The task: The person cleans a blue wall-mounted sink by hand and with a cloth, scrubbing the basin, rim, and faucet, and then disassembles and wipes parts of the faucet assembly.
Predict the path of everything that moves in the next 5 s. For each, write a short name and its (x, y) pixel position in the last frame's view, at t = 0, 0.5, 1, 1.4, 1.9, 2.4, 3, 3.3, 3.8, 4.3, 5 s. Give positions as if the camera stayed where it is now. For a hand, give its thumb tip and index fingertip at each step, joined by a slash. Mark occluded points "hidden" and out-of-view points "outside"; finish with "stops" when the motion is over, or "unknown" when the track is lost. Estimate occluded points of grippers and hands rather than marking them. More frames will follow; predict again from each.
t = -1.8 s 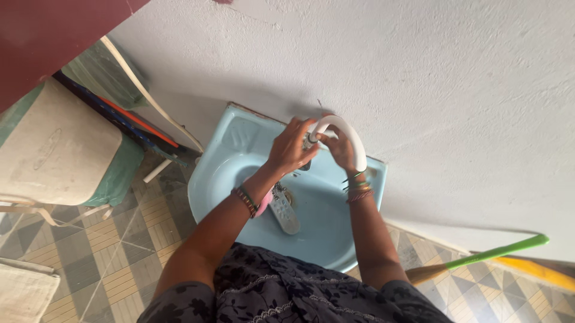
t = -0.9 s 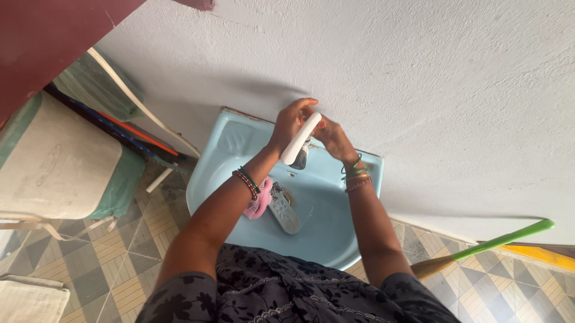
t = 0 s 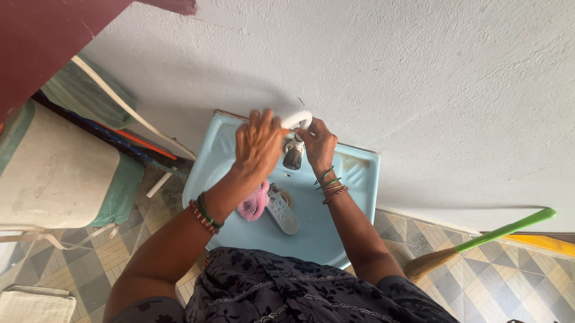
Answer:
white curved faucet spout: (295, 118) (294, 102) (322, 121) (333, 109) (334, 125) (328, 132) (327, 124) (319, 123) (307, 135) (312, 127) (305, 134)
left hand: (285, 132)/(273, 125) (277, 99)/(273, 94) (339, 147)/(320, 133) (300, 164)/(284, 143) (305, 166)/(291, 155) (299, 165)/(289, 145) (298, 166)/(290, 148) (304, 164)/(291, 152) (305, 161)/(291, 143) (305, 157)/(292, 142) (300, 167)/(294, 149)
right hand: (298, 129)/(306, 120) (304, 137)/(309, 126) (313, 133)/(302, 121) (289, 127)/(300, 135) (293, 123)/(299, 135) (301, 114)/(299, 130) (296, 111)/(296, 127) (304, 128)/(300, 128) (300, 101)/(299, 119) (292, 107)/(303, 125) (292, 118)/(302, 129)

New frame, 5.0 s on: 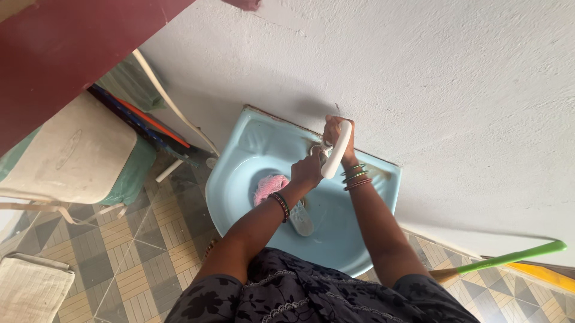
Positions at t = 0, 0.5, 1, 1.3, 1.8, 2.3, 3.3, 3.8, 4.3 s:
small round white faucet aerator: hidden hidden (263, 200) (273, 207) (287, 219) (296, 215) (321, 214) stops
left hand: (321, 171)/(316, 152) (302, 185)/(292, 168) (264, 197)/(268, 191) (268, 197)/(279, 199) (281, 211)/(285, 215) (287, 212)/(292, 206) (321, 216)/(317, 208) (314, 217)/(316, 204) (313, 217)/(315, 210)
right hand: (323, 123)/(330, 134) (343, 166)/(350, 157) (316, 200)/(321, 186) (307, 216)/(304, 211) (299, 225)/(300, 211) (298, 226)/(301, 207) (332, 218)/(323, 207) (320, 226)/(317, 210) (324, 223)/(320, 208)

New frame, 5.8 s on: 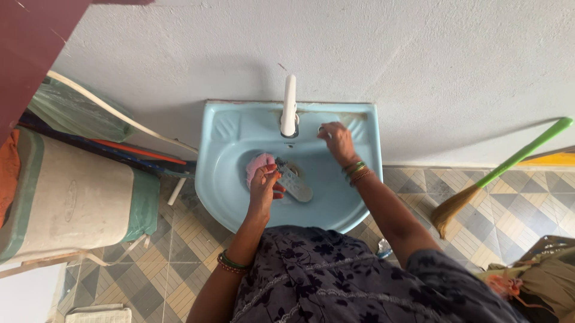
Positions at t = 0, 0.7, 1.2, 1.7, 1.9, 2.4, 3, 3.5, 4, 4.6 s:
small round white faucet aerator: (323, 132) (337, 138) (347, 130) (346, 127) (333, 144) (303, 169) (298, 183) (315, 155) (329, 133) (340, 133)
left hand: (276, 174)/(276, 169) (282, 178)/(280, 173) (283, 179)/(282, 174) (283, 178)/(284, 175) (287, 178)/(290, 174) (305, 177)/(302, 157) (295, 184)/(296, 170) (282, 177)/(278, 161) stops
right hand: (319, 130)/(319, 133) (327, 138)/(329, 136) (335, 129)/(338, 128) (354, 126)/(347, 121) (342, 139)/(330, 137) (310, 166)/(304, 162) (302, 176)/(296, 174) (320, 126)/(322, 123) (323, 133)/(323, 130) (341, 127)/(338, 128)

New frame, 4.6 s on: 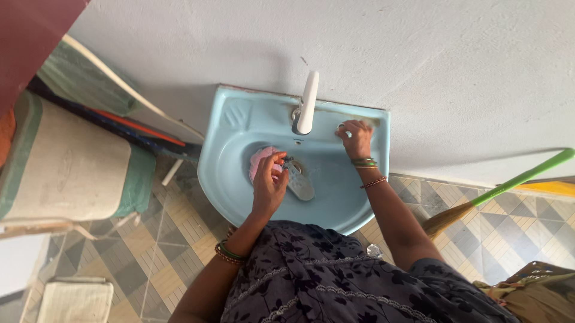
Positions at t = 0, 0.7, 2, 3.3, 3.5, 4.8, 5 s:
small round white faucet aerator: (347, 134) (353, 141) (302, 171) (300, 179) (300, 177) (354, 137) (381, 128)
left hand: (287, 171)/(283, 154) (287, 173)/(286, 155) (307, 179)/(301, 160) (301, 185)/(301, 167) (298, 184)/(299, 166) (295, 175)/(292, 156) (290, 172)/(289, 154)
right hand: (348, 127)/(345, 127) (340, 135)/(343, 135) (316, 162)/(300, 172) (305, 181)/(295, 176) (307, 182)/(294, 174) (343, 130)/(345, 131) (368, 118)/(373, 120)

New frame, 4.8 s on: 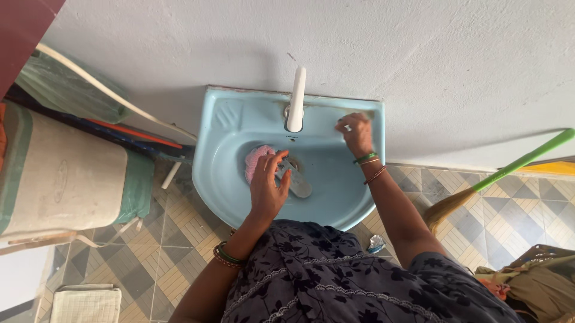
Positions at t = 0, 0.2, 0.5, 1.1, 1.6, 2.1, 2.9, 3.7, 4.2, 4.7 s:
small round white faucet aerator: (348, 128) (374, 118) (342, 144) (290, 141) (291, 141) (290, 145) (288, 152) (302, 145) (326, 143) (314, 156)
dark metal tap knob: hidden hidden hidden (284, 126) (284, 129) (284, 130) (285, 129) (285, 129) (285, 127) (300, 119)
left hand: (288, 171)/(284, 151) (284, 167)/(281, 150) (290, 137)/(282, 122) (296, 125)/(289, 126) (287, 123)/(293, 131) (289, 127)/(291, 133) (289, 121)/(292, 133) (292, 123)/(296, 130) (301, 127)/(284, 125) (278, 159)/(278, 153)
right hand: (336, 122)/(338, 123) (361, 109)/(366, 110) (332, 148)/(339, 134) (287, 149)/(290, 136) (287, 148)/(291, 139) (286, 155)/(289, 142) (295, 144)/(284, 153) (298, 153)/(295, 139) (319, 144)/(319, 138) (311, 162)/(313, 153)

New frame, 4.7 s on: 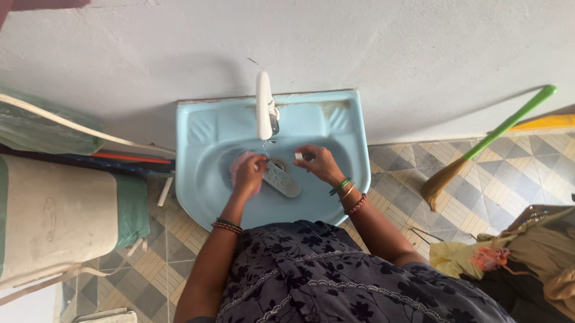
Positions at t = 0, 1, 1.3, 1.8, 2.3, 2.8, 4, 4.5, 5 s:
small round white faucet aerator: (299, 156) (305, 160) (292, 145) (288, 128) hidden hidden hidden hidden hidden
left hand: (265, 163)/(264, 157) (246, 87)/(260, 99) (267, 97)/(277, 109) (279, 98)/(276, 106) (276, 100)/(279, 104) (272, 98)/(277, 102) (270, 98)/(275, 106) (276, 85)/(272, 93) (272, 90)/(281, 104)
right hand: (296, 163)/(298, 153) (301, 167)/(303, 155) (297, 152)/(292, 140) (293, 133)/(285, 119) (288, 132)/(276, 128) (282, 109)/(279, 138) (286, 121)/(270, 131) (289, 117)/(268, 113) (270, 115)/(266, 133)

